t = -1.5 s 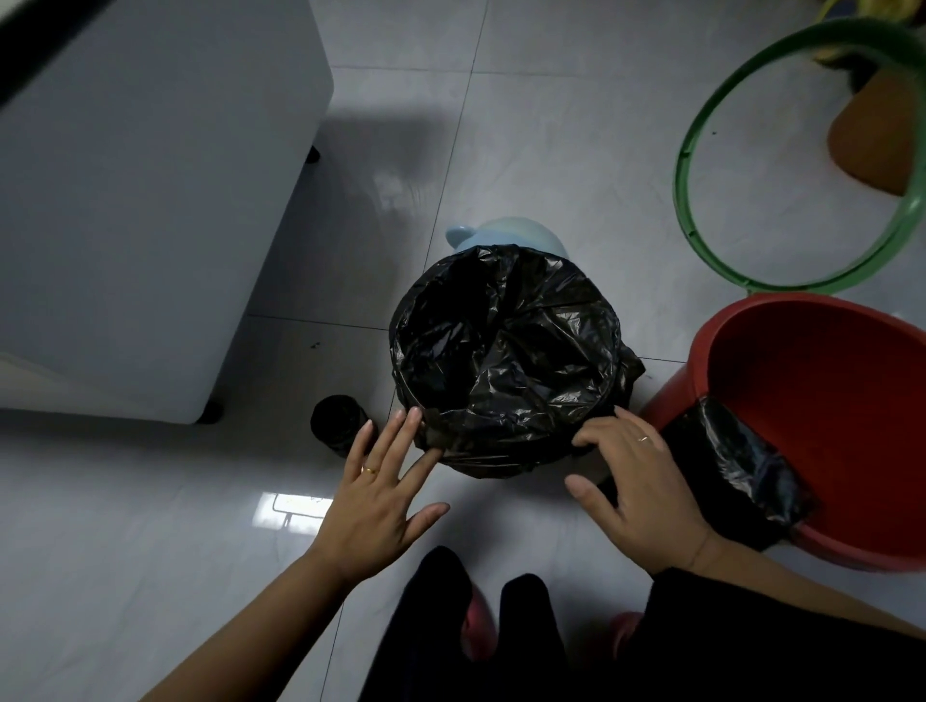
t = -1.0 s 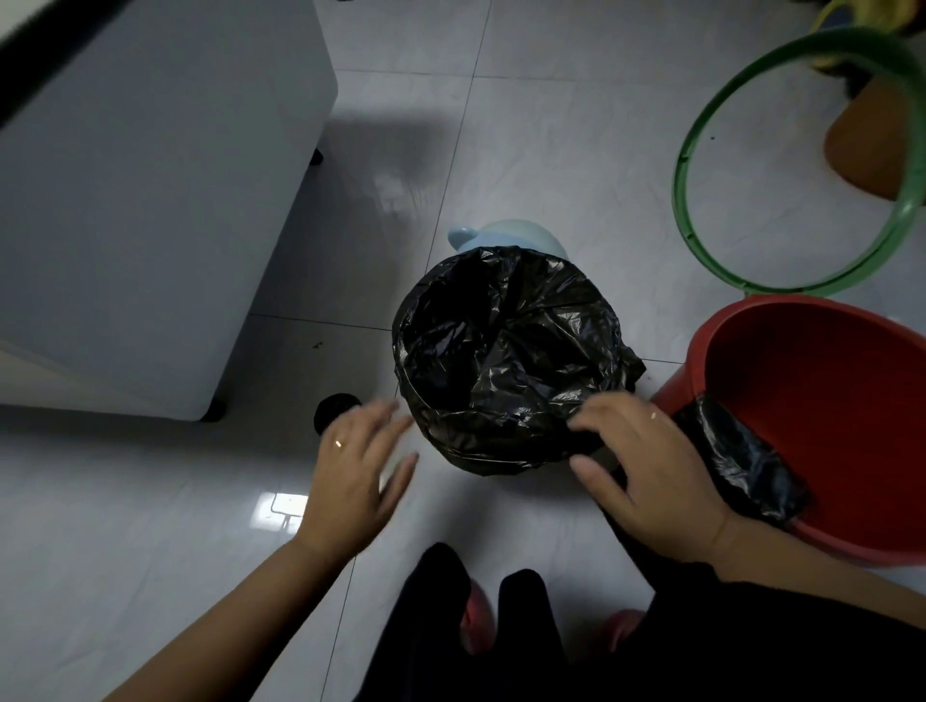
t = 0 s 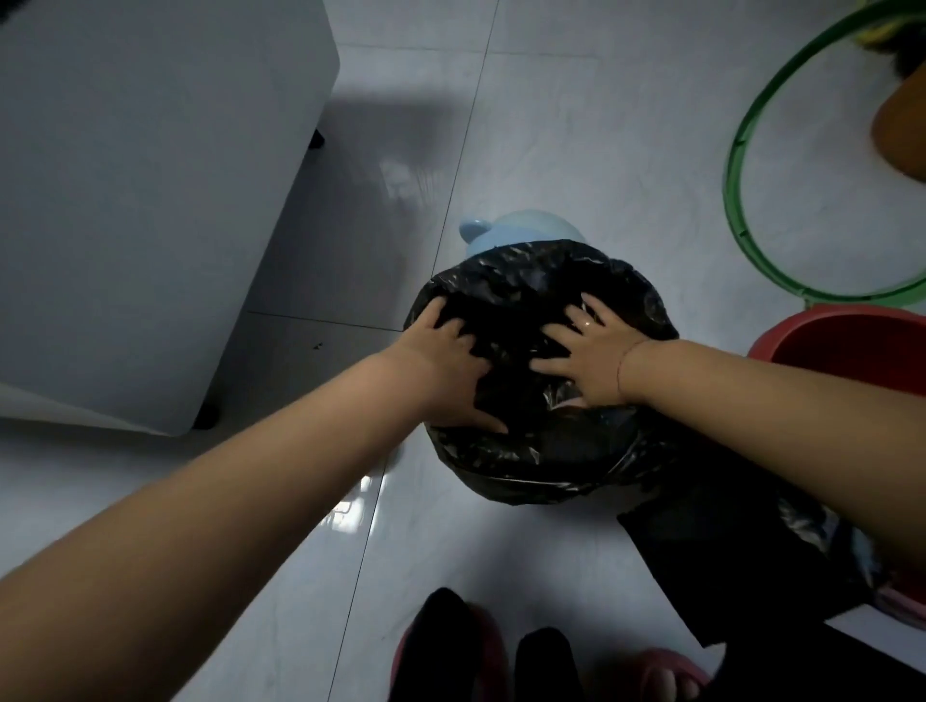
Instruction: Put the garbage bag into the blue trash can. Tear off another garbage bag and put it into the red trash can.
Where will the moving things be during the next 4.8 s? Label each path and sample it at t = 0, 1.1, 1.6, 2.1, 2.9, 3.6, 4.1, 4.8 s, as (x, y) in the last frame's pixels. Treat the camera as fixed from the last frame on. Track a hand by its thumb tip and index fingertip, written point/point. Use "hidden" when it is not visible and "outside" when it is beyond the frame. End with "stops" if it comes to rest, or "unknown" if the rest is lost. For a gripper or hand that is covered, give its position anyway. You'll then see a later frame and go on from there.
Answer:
black garbage bag: (535, 373) (543, 395) (552, 386) (548, 381) (628, 372) stops
black garbage bag: (745, 557) (745, 557) (745, 557) (745, 557) (745, 557) (752, 525) outside hidden
left hand: (505, 422)/(494, 349) (595, 344)/(590, 363) (605, 401)/(567, 377) (558, 407)/(525, 367) (885, 409)/(793, 401) (791, 468)/(753, 468) outside unknown
right hand: (550, 400)/(528, 354) (515, 238)/(497, 322) (508, 274)/(503, 357) (512, 279)/(523, 317) outside (864, 422)/(818, 443) outside unknown

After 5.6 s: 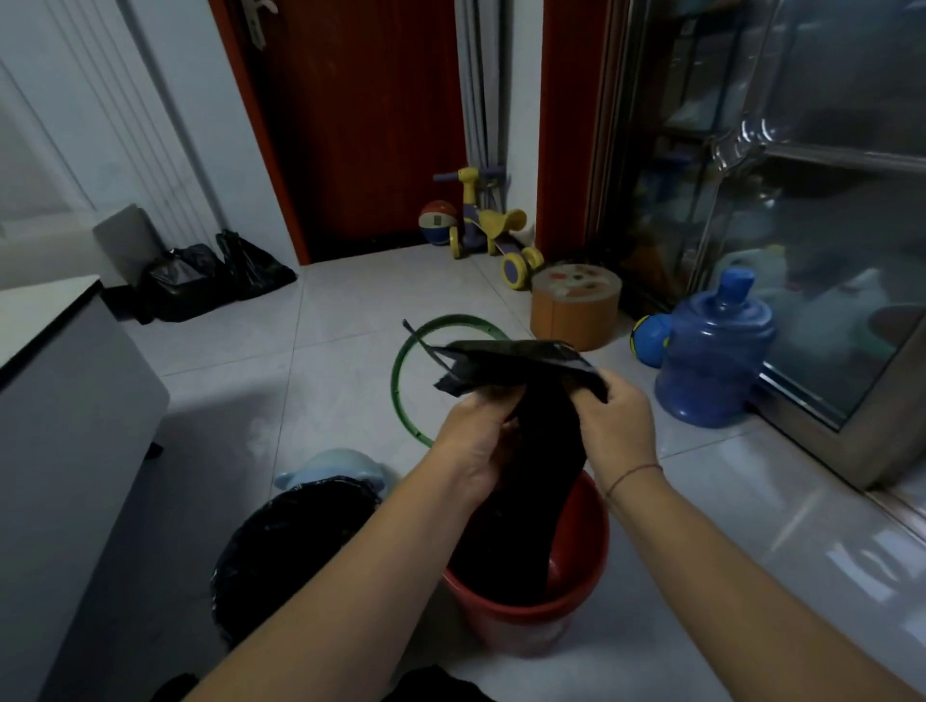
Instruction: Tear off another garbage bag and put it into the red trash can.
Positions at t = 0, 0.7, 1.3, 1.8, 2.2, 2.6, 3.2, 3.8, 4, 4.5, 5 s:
black garbage bag: (528, 456) (545, 455) (518, 507) (527, 495) (542, 455) (538, 457) (544, 521) (507, 523) (519, 531) (517, 545) (525, 513)
left hand: (528, 379)/(536, 379) (519, 388)/(511, 378) (541, 411)/(545, 425) (542, 421)/(543, 432) (464, 420)/(474, 419) (418, 419)/(444, 427) (531, 538)/(499, 439) (472, 397)/(467, 421) (455, 411)/(455, 442) (479, 498)/(448, 498) (439, 484)/(431, 483)
right hand: (562, 372)/(556, 382) (572, 378)/(568, 414) (517, 440)/(536, 432) (549, 425)/(543, 438) (625, 425)/(610, 423) (649, 461)/(636, 437) (621, 460)/(605, 471) (556, 489)/(555, 484) (595, 443)/(594, 460) (562, 483)/(572, 489) (633, 473)/(620, 496)

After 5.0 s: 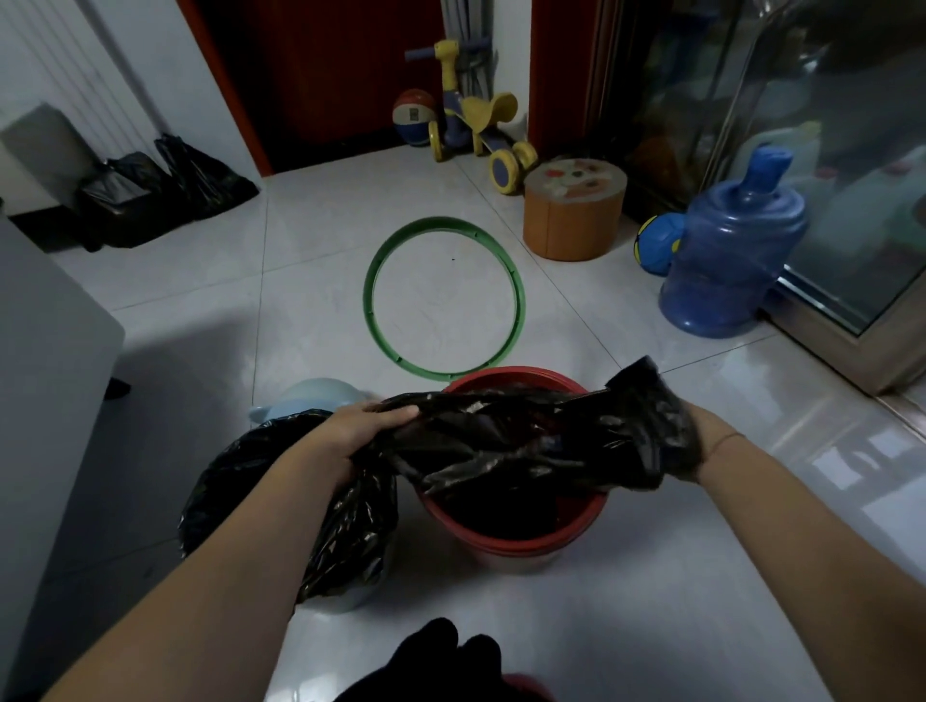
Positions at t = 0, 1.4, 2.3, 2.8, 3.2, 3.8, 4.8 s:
black garbage bag: (521, 446) (507, 419) (526, 438) (539, 439) (540, 446) (540, 464) (535, 493)
red trash can: (514, 521) (514, 521) (514, 521) (514, 521) (542, 532) (526, 609) (526, 609)
left hand: (422, 417)/(414, 415) (470, 379)/(438, 357) (416, 391)/(421, 390) (472, 424)/(457, 407) (466, 444)/(442, 414) (489, 486)/(463, 499) (457, 564)/(451, 542)
right hand: (643, 395)/(629, 421) (562, 334)/(544, 375) (586, 393)/(569, 414) (650, 381)/(615, 385) (668, 416)/(614, 432) (598, 537)/(582, 476) (655, 548)/(619, 546)

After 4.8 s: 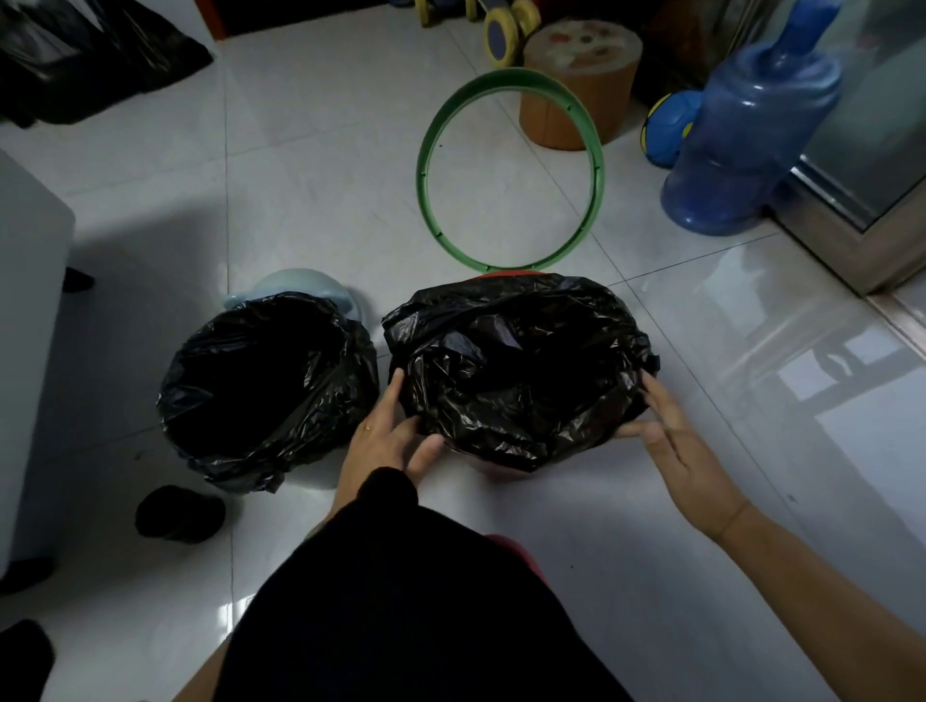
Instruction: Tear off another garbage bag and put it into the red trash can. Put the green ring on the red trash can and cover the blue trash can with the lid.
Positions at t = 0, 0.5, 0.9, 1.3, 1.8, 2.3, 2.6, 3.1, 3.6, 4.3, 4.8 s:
black garbage bag: (521, 369) (518, 370) (521, 370) (526, 368) (530, 370) (527, 376) (525, 372) (526, 377) (492, 339) stops
red trash can: (499, 469) (499, 469) (499, 469) (499, 469) (499, 469) (499, 469) (499, 469) (477, 437) (462, 417) (456, 428) (456, 428)
green plastic ring: (511, 171) (511, 171) (511, 171) (511, 171) (511, 171) (511, 171) (511, 171) (511, 171) (511, 171) (419, 140) (478, 301)
left hand: (441, 435)/(436, 419) (396, 363)/(433, 380) (383, 328)/(388, 376) (464, 319)/(437, 297) (464, 274)/(458, 280) (428, 266)/(459, 309) (476, 241)/(493, 260) (445, 312)/(434, 312) (389, 300)/(386, 313) (301, 161)/(345, 186) (359, 241)/(402, 264)
right hand: (637, 417)/(602, 416) (656, 363)/(610, 361) (730, 315)/(666, 335) (617, 262)/(587, 279) (636, 248)/(604, 262) (632, 245)/(589, 271) (610, 220)/(560, 242) (608, 286)/(608, 301) (554, 273)/(556, 287) (549, 112)/(526, 152) (576, 215)/(550, 237)

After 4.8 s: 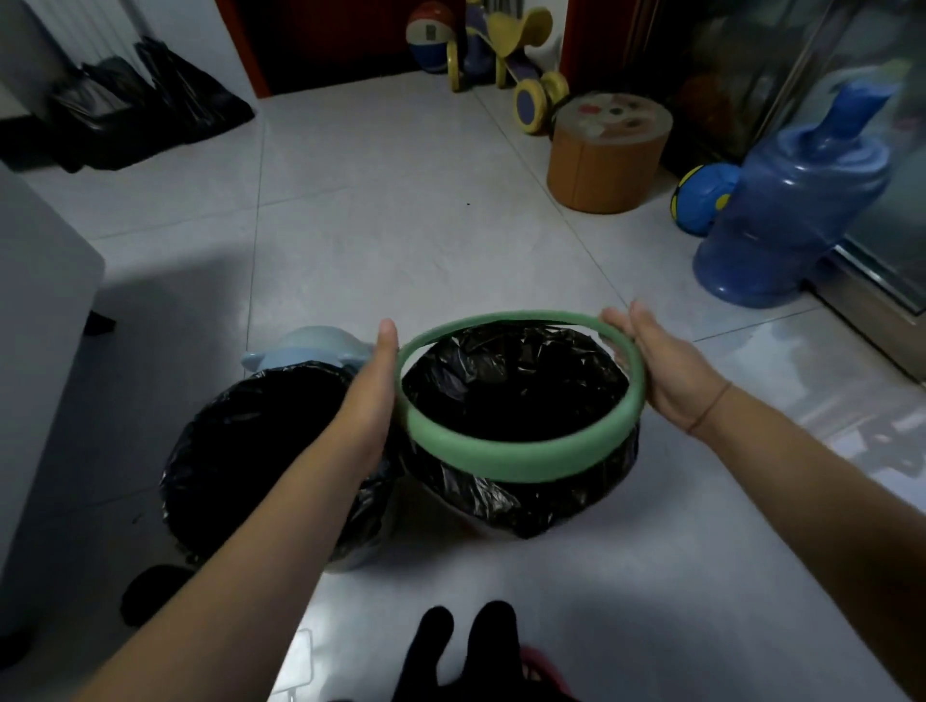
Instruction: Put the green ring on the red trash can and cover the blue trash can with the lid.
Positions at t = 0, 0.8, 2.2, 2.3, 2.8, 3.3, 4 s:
green plastic ring: (519, 394) (523, 422) (547, 413) stops
blue domed lid with ears: (313, 347) (313, 347) (248, 273) (223, 261) (226, 438) (236, 458) (253, 454)
left hand: (393, 322)/(435, 343) (363, 342)/(347, 332) (155, 248)/(149, 252) (104, 220)/(101, 224) (79, 393)/(79, 401) (107, 426)/(107, 428) (134, 432)/(135, 438)
right hand: (628, 303)/(593, 318) (528, 321)/(543, 288) (299, 216)/(311, 218) (279, 188)/(292, 189) (292, 336)/(302, 338) (289, 369)/(312, 370) (312, 379)/(327, 376)

